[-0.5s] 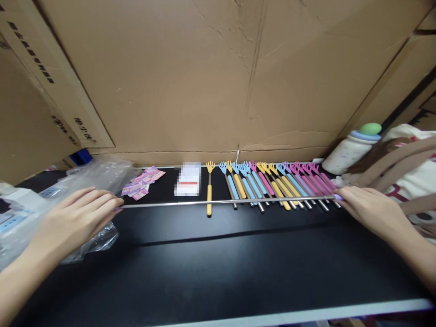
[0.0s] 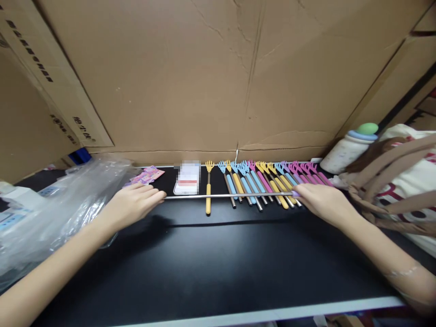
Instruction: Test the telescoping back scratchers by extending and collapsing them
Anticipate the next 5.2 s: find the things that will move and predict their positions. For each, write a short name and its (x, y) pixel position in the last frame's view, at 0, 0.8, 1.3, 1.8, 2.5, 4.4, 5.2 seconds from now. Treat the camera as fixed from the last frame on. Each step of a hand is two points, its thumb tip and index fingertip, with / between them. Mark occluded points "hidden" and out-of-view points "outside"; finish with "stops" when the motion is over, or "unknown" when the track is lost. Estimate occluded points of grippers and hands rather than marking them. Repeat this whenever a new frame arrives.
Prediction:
purple telescoping back scratcher: (230, 195) (226, 216) (220, 199) (222, 195) (225, 189) (228, 194) (227, 190)
left hand: (160, 199)/(158, 200) (211, 214)/(206, 219) (140, 200)/(134, 201) unknown
right hand: (295, 195)/(301, 198) (224, 217)/(231, 217) (289, 197)/(292, 195) unknown

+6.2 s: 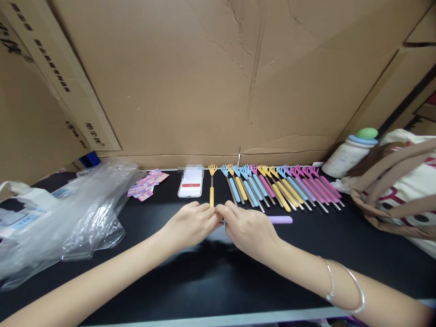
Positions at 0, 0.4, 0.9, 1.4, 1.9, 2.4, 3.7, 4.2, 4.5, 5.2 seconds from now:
purple telescoping back scratcher: (235, 220) (230, 210) (233, 186) (232, 188) (228, 192) (226, 212) (225, 197) (230, 200) (229, 197) (233, 220)
left hand: (216, 219)/(211, 223) (190, 209)/(182, 211) (137, 187)/(128, 190) (136, 192)/(134, 187) (135, 194)/(139, 190) (192, 210)/(188, 209) (125, 203)/(116, 206) (133, 205)/(135, 200) (135, 198)/(142, 197) (216, 220)/(210, 228)
right hand: (230, 217)/(221, 214) (256, 208)/(250, 207) (330, 186)/(325, 184) (324, 189)/(326, 187) (314, 193)/(314, 194) (255, 212)/(260, 215) (322, 197)/(322, 198) (327, 200)/(325, 197) (324, 196)/(311, 193) (232, 220)/(240, 225)

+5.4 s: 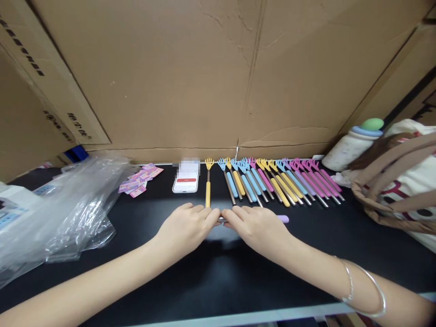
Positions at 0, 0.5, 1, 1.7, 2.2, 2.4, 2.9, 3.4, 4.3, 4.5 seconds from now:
purple telescoping back scratcher: (230, 219) (222, 212) (222, 216) (219, 210) (228, 205) (227, 203) (227, 201) (224, 217) (225, 210) (224, 188)
left hand: (216, 217)/(209, 224) (200, 212)/(193, 213) (208, 217)/(201, 220) (167, 213)/(160, 215) unknown
right hand: (228, 217)/(231, 218) (233, 210)/(241, 210) (227, 217)/(234, 218) (266, 207)/(272, 208) (332, 198)/(334, 195) (331, 200)/(333, 195) (342, 202)/(345, 199) (271, 214)/(277, 217) (244, 211)/(252, 210) (273, 191)/(281, 193)

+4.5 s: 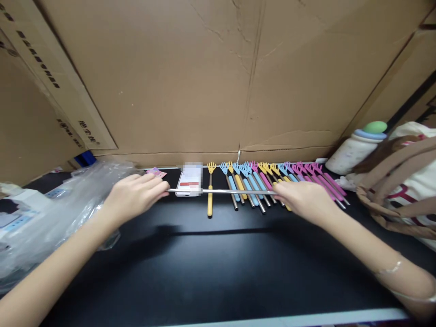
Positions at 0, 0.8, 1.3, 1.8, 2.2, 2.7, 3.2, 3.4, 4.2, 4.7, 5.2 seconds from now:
purple telescoping back scratcher: (225, 192) (232, 179) (229, 184) (227, 187) (225, 190) (225, 192) (226, 187) (226, 186) (225, 222) (221, 226) (227, 193)
left hand: (168, 192)/(163, 190) (131, 184)/(126, 183) (134, 189)/(131, 185) (130, 189)/(131, 186) (133, 190)/(128, 192) (135, 198)/(136, 195) (133, 195)/(135, 194) (134, 192)/(134, 191) (202, 225)/(195, 226) (212, 228)/(204, 228) (128, 202)/(125, 202)
right hand: (274, 195)/(283, 197) (334, 176)/(336, 178) (326, 184)/(327, 181) (324, 188)/(327, 183) (319, 192)/(330, 188) (319, 192)/(315, 187) (321, 186)/(319, 183) (319, 184)/(318, 182) (244, 224)/(250, 224) (228, 229)/(234, 227) (326, 193)/(323, 188)

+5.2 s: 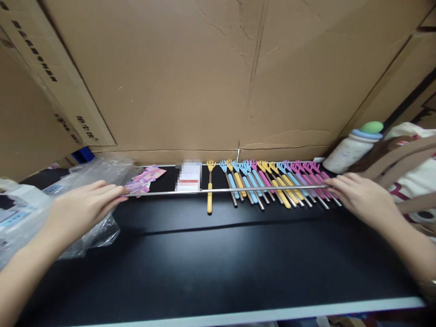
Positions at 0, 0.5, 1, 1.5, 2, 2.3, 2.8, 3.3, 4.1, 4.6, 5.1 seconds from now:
purple telescoping back scratcher: (228, 190) (226, 193) (225, 203) (221, 221) (225, 219) (228, 196) (229, 194) (226, 201) (224, 228) (223, 202) (232, 204)
left hand: (130, 198)/(125, 199) (116, 201)/(116, 198) (173, 206)/(171, 205) (209, 219)/(201, 222) (198, 220)/(189, 222) (134, 202)/(130, 202) (117, 203)/(120, 197) (157, 206)/(159, 202) (214, 228)/(204, 230) (129, 206)/(128, 207) (125, 213)/(130, 210)
right hand: (324, 191)/(321, 187) (335, 194)/(332, 190) (277, 205)/(277, 202) (234, 223)/(232, 219) (249, 219)/(255, 219) (316, 196)/(314, 192) (338, 196)/(333, 189) (291, 202)/(288, 200) (231, 229)/(238, 228) unknown

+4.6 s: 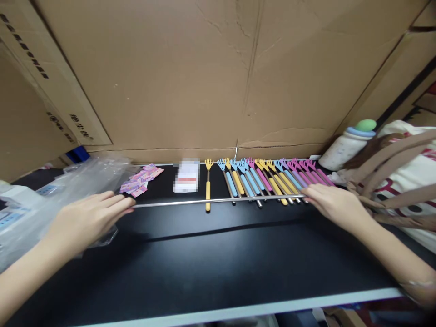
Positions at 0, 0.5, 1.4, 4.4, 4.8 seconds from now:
purple telescoping back scratcher: (221, 200) (230, 201) (226, 194) (197, 190) (185, 186)

